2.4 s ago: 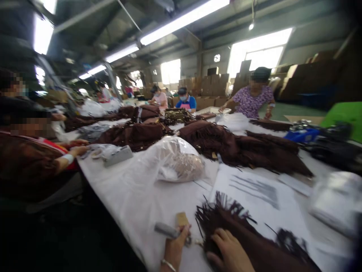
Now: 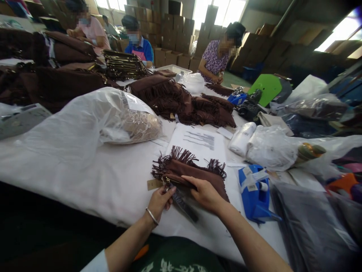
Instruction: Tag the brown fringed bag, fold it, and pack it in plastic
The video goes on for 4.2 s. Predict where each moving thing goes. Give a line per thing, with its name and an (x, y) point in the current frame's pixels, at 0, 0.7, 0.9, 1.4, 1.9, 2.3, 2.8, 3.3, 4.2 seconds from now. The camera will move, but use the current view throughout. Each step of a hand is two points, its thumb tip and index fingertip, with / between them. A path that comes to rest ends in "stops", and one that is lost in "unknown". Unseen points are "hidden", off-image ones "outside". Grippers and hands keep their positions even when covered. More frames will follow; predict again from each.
brown fringed bag: (195, 180) (196, 185) (196, 185) (195, 190) (201, 190) (199, 191) (197, 190) (194, 190) (195, 198)
tan paper hang tag: (154, 184) (152, 185) (154, 184) (152, 197) (168, 182) (168, 184) hidden hidden hidden
grey wrapped wrist strap: (183, 206) (174, 191) (176, 192) (174, 213) hidden hidden hidden hidden hidden
left hand: (175, 188)/(173, 192) (153, 191)/(154, 183) (151, 188)/(152, 183) (145, 202)/(147, 201) (165, 183)/(163, 180) (167, 182)/(165, 181) unknown
right hand: (193, 191)/(182, 178) (183, 196)/(176, 180) (186, 197)/(177, 182) (177, 220)/(173, 200) (175, 211)/(174, 187) (185, 201)/(185, 183) unknown

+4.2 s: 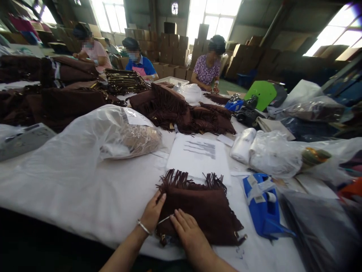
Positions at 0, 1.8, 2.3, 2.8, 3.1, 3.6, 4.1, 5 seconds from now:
brown fringed bag: (199, 214) (193, 216) (185, 216) (190, 219) (189, 220) (188, 208) (189, 213) (187, 212)
tan paper hang tag: hidden hidden (177, 222) (177, 222) (177, 222) (179, 216) (181, 217) (185, 220)
left hand: (168, 195)/(169, 186) (203, 241)/(218, 236) unknown
right hand: (184, 229)/(171, 216) (251, 229)/(233, 213) (265, 252)/(245, 251) (259, 249)/(242, 233) (236, 195)/(225, 206) (215, 171)/(206, 183) (222, 233)/(208, 217) (204, 224)/(194, 206)

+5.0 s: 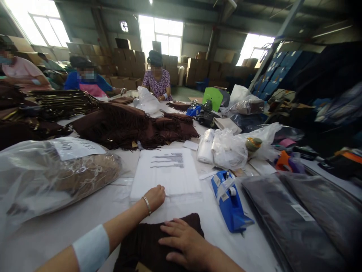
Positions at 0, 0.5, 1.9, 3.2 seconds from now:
brown fringed bag: (159, 246) (163, 238) (163, 258) (164, 271)
tan paper hang tag: (143, 268) (143, 268) (143, 268) outside
clear plastic packing bag: (166, 174) (168, 176) (165, 183) (162, 234)
left hand: (161, 195)/(163, 195) (162, 189)/(160, 190) (127, 196)/(131, 196) outside
right hand: (169, 262)/(159, 241) (174, 228)/(164, 219) (204, 195)/(200, 185) (207, 241)/(203, 238)

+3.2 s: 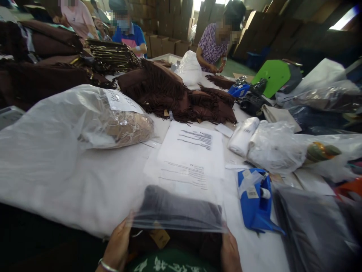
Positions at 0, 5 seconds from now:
brown fringed bag: (178, 225) (183, 196)
tan paper hang tag: (160, 236) (174, 203)
right hand: (222, 223)/(215, 217) (228, 244)/(216, 233)

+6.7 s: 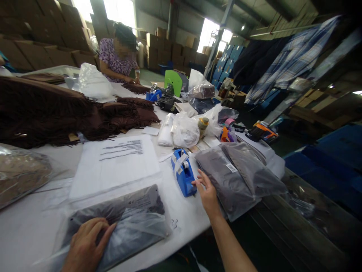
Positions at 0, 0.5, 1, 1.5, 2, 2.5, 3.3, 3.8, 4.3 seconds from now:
brown fringed bag: (116, 225) (116, 229) (106, 236) (99, 238) (104, 232) (111, 230) (111, 231) (109, 231) (112, 234)
clear plastic packing bag: (116, 227) (114, 231) (105, 239) (98, 241) (103, 236) (110, 233) (109, 234) (108, 233) (112, 235)
left hand: (115, 229)/(109, 228) (109, 229)/(105, 234) (106, 230)/(103, 234) (105, 229)/(105, 231) (107, 227)/(104, 232) (108, 227)/(105, 232) (109, 227)/(106, 233) (105, 231)/(103, 234) (70, 251)/(70, 250)
right hand: (199, 181)/(200, 172) (167, 208)/(170, 181) (127, 219)/(117, 199) (108, 237)/(88, 229) (111, 234)/(125, 227) (132, 220)/(141, 205) unknown

